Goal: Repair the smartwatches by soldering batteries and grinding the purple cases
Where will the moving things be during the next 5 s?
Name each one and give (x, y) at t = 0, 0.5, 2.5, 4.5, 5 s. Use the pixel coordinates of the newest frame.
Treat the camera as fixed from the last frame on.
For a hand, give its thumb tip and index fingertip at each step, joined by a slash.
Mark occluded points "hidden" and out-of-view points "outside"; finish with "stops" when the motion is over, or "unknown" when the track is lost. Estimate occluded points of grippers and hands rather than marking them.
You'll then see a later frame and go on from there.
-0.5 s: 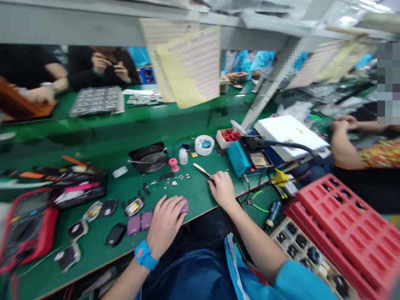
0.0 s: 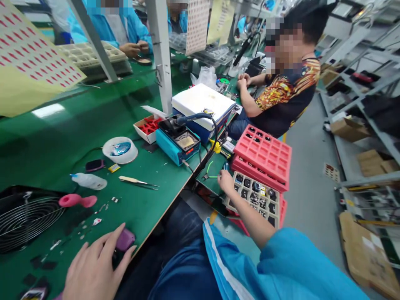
teal rotary grinder: (225, 168) (222, 175) (173, 192) (100, 202) (107, 204)
left hand: (128, 248)/(126, 228) (129, 248)/(125, 230) (235, 200)/(231, 201) unknown
right hand: (212, 176)/(215, 174) (217, 165)/(219, 164) (161, 221)/(167, 186) (96, 231)/(102, 189) (93, 237)/(96, 197)

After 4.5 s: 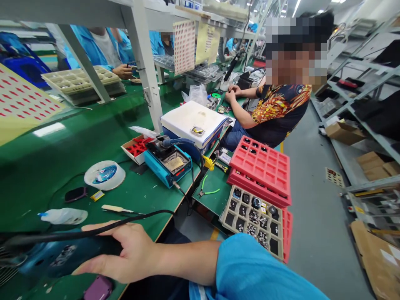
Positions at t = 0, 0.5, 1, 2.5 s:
teal rotary grinder: (62, 254) (72, 254) (88, 236) (76, 243)
purple watch case: (98, 289) (100, 288) (103, 287) outside
right hand: (58, 290)/(71, 232) (53, 299)/(65, 241) (64, 286)/(83, 240) (74, 271)/(93, 237)

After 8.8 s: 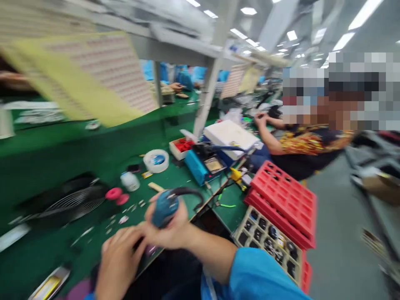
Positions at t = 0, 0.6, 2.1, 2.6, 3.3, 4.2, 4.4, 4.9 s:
teal rotary grinder: (165, 208) (174, 203) (167, 206) (165, 202) (172, 197) (186, 195) (183, 195) (177, 198)
purple watch case: hidden (155, 247) (162, 238) (166, 238) (166, 236) (163, 235) (160, 241) (162, 237)
right hand: (127, 240)/(148, 218) (150, 225)/(164, 205) (139, 233)/(147, 217) (138, 231)/(149, 211) (140, 228)/(157, 203) (164, 213)/(175, 194) (160, 215)/(172, 195) (151, 217)/(160, 200)

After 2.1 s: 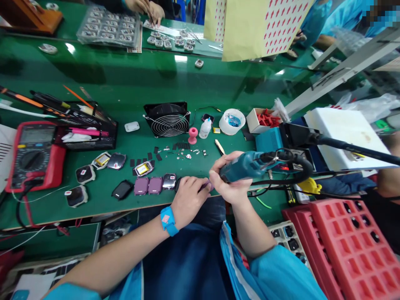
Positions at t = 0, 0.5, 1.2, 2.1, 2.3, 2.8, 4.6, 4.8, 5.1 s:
teal rotary grinder: (245, 167) (247, 162) (257, 162) (268, 168) (265, 167) (262, 165) hidden (206, 150) (209, 154)
left hand: (209, 191)/(210, 189) (210, 191)/(210, 189) (209, 188)/(208, 190) (204, 194)/(212, 189) (203, 194)/(205, 178) (209, 188)/(210, 185) unknown
right hand: (208, 172)/(223, 165) (209, 170)/(227, 160) (215, 169)/(233, 157) (234, 170)/(253, 160) (230, 170)/(250, 159) (223, 166)/(243, 158) unknown

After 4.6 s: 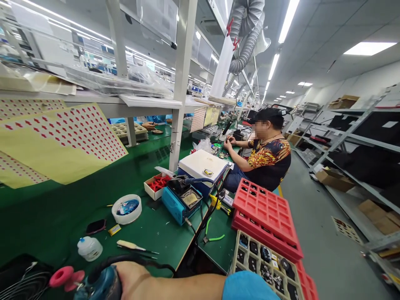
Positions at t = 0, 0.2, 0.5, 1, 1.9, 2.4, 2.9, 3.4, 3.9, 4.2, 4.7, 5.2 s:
teal rotary grinder: hidden (103, 287) (111, 286) (115, 281) (126, 269) (130, 267) (134, 265) (138, 263) (147, 261) (151, 258) (156, 259) (155, 266)

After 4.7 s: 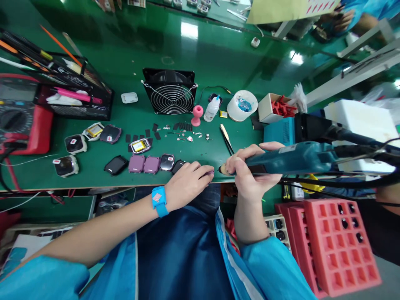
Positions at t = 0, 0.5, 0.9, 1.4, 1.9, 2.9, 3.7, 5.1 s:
teal rotary grinder: (288, 160) (277, 163) (278, 165) (273, 169) (275, 166) (291, 171) (288, 165) (298, 169)
left hand: (208, 181)/(211, 177) (210, 182)/(211, 179) (211, 181)/(211, 179) (211, 179)/(212, 179) (211, 180)/(211, 180) (212, 169)/(211, 170) (202, 160)/(208, 160) unknown
right hand: (233, 159)/(261, 149) (225, 161)/(251, 150) (223, 163)/(246, 154) (222, 175)/(243, 158) (216, 169)/(228, 162) (229, 162)/(248, 154) (245, 158)/(266, 154) (260, 160)/(280, 157)

